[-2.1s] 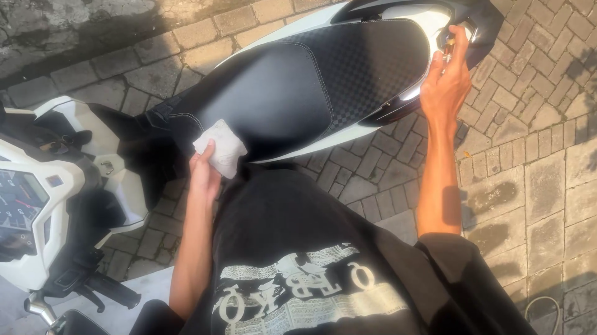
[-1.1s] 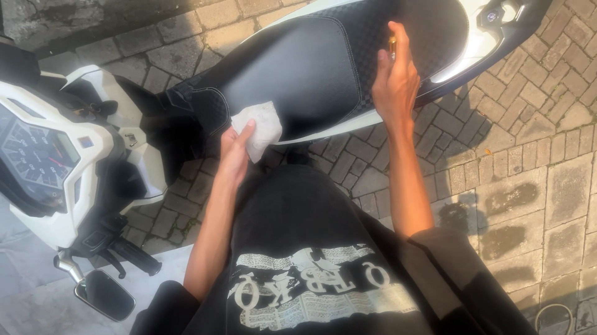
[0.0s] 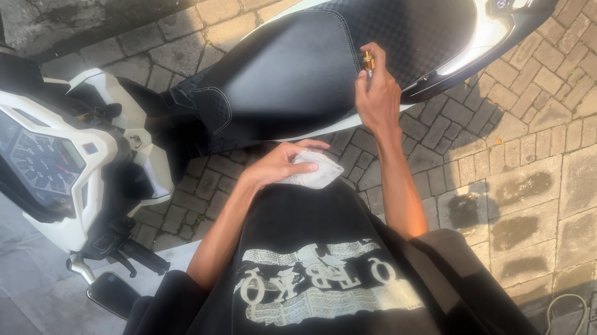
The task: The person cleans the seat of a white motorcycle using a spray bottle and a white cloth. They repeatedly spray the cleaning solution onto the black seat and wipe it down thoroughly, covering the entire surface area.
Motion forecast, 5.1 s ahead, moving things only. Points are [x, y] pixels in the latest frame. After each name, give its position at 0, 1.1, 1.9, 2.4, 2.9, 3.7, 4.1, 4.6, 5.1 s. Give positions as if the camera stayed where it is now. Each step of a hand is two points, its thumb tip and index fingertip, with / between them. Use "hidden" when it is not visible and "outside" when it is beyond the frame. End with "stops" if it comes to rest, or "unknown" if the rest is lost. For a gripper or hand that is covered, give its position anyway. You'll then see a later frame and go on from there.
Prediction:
white cloth: [313, 169] [377, 103] [396, 98] [378, 88] outside [354, 11] [397, 16] outside [357, 5]
clear spray bottle with gold nozzle: [368, 67] [354, 63] [316, 63] [269, 76] [217, 67] [232, 53] stops
left hand: [316, 169]/[327, 161] [376, 98]/[375, 93] [334, 80]/[344, 75] [276, 91]/[269, 70] [224, 67]/[219, 67] [234, 55]/[229, 56] stops
right hand: [367, 77]/[366, 47] [421, 82]/[389, 54] [405, 79]/[391, 80] [398, 75]/[385, 72] [459, 6]/outside [336, 31]/outside [414, 1]/[394, 24] outside [335, 13]/[335, 4]

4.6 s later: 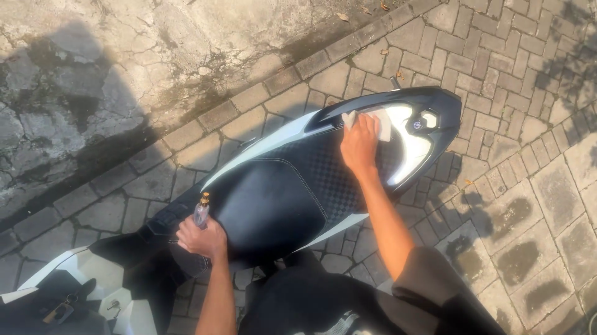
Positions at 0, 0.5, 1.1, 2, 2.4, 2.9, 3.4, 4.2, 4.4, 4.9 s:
white cloth: [368, 124] [301, 137] [349, 136] [293, 204] [406, 140] [326, 195] [393, 179] [369, 190] [339, 225] [393, 130]
right hand: [344, 124]/[350, 118] [284, 148]/[282, 139] [359, 134]/[360, 151] [296, 215]/[291, 212] [405, 150]/[417, 127] [321, 217]/[306, 196] [412, 188]/[400, 182] [358, 209]/[363, 185] [331, 238]/[344, 220] [377, 136]/[382, 120]

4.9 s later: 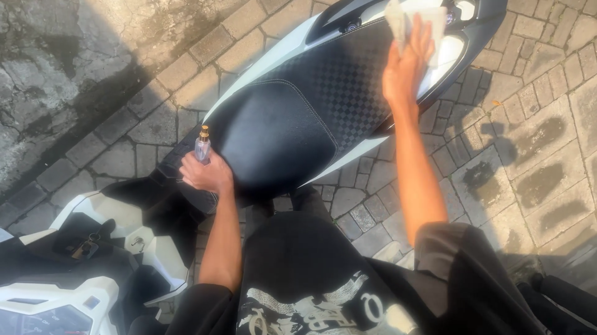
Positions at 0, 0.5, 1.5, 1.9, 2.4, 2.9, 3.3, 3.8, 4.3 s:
white cloth: [417, 30] [298, 132] [253, 85] [369, 82] [407, 89] [317, 181] [413, 105] [305, 189] [380, 132]
clear spray bottle with gold nozzle: [202, 148] [202, 143] [203, 143] [208, 142] [218, 140] [215, 145] [216, 144] [212, 147] [211, 148]
left hand: [206, 150]/[200, 155] [205, 144]/[200, 150] [207, 144]/[200, 149] [210, 145]/[206, 150] [220, 145]/[216, 148] [218, 148]/[216, 153] [219, 148]/[215, 153] [214, 149]/[210, 155] [213, 147]/[207, 154]
right hand: [396, 39]/[403, 16] [302, 152]/[285, 134] [229, 104]/[228, 98] [400, 87]/[379, 79] [393, 107]/[404, 84] [314, 200]/[317, 185] [389, 118]/[375, 125] [300, 197]/[292, 201] [369, 149]/[351, 166]

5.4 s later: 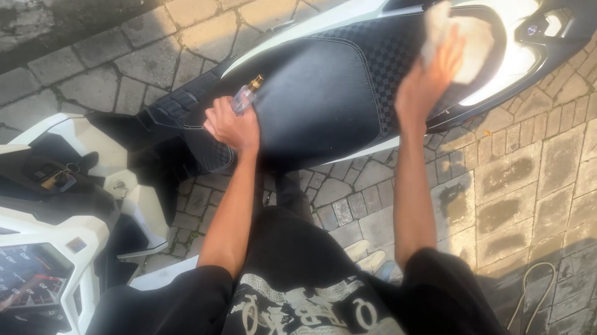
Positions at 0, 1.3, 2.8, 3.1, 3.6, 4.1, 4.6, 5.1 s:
white cloth: [457, 45] outside [327, 170] [327, 240] [316, 294] [253, 306] [213, 262] [209, 240]
clear spray bottle with gold nozzle: [244, 98] [236, 93] [290, 196] [307, 247] [348, 326] outside [238, 263] [228, 256]
left hand: [242, 98]/[236, 102] [235, 85]/[226, 97] [312, 192]/[309, 201] [344, 246]/[334, 244] [354, 303]/[333, 303] [294, 313]/[273, 310] [249, 271]/[244, 285] [241, 257]/[237, 251]
right hand: [430, 49]/[438, 23] outside [332, 172]/[344, 141] [332, 229]/[316, 206] outside/[355, 327] outside [307, 157]/[356, 125] [220, 267]/[224, 252]

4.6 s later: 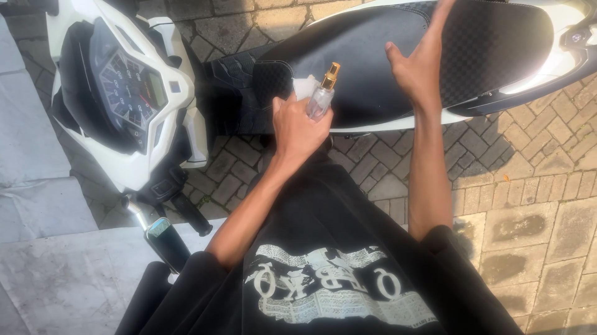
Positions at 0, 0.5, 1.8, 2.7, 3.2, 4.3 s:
white cloth: [304, 87] [300, 80] [290, 54] [298, 93] [287, 95] [319, 101]
clear spray bottle with gold nozzle: [322, 96] [315, 89] [302, 65] [302, 102] [313, 96] [428, 91]
left hand: [326, 108]/[315, 124] [319, 103]/[314, 103] [313, 77]/[298, 90] [314, 118]/[297, 124] [311, 110]/[301, 109] [331, 104]/[333, 99]
right hand: [390, 45]/outside [315, 81]/[321, 71] [313, 45]/[315, 39] [300, 77]/[307, 83] [329, 64]/[326, 60] [423, 80]/[462, 53]

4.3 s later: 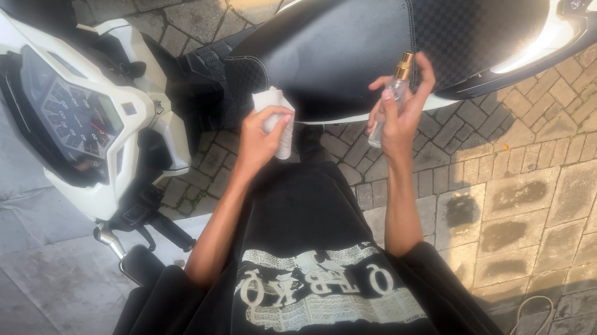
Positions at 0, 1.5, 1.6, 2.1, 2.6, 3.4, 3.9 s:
white cloth: [275, 116] [218, 151] [216, 150] [213, 152] [215, 149] [285, 177] [340, 155]
clear spray bottle with gold nozzle: [391, 100] [363, 98] [345, 98] [342, 90] [329, 65] [283, 134] [322, 135]
left hand: [288, 119]/[290, 113] [223, 142]/[224, 139] [221, 141]/[223, 138] [219, 143]/[221, 140] [225, 146]/[229, 142] [293, 157]/[295, 147] [338, 146]/[334, 154]
right hand: [385, 88]/[424, 57] [350, 96]/[358, 70] [335, 97]/[338, 73] [333, 90]/[333, 67] [322, 67]/[318, 37] [285, 141]/[286, 105] [333, 135]/[316, 122]

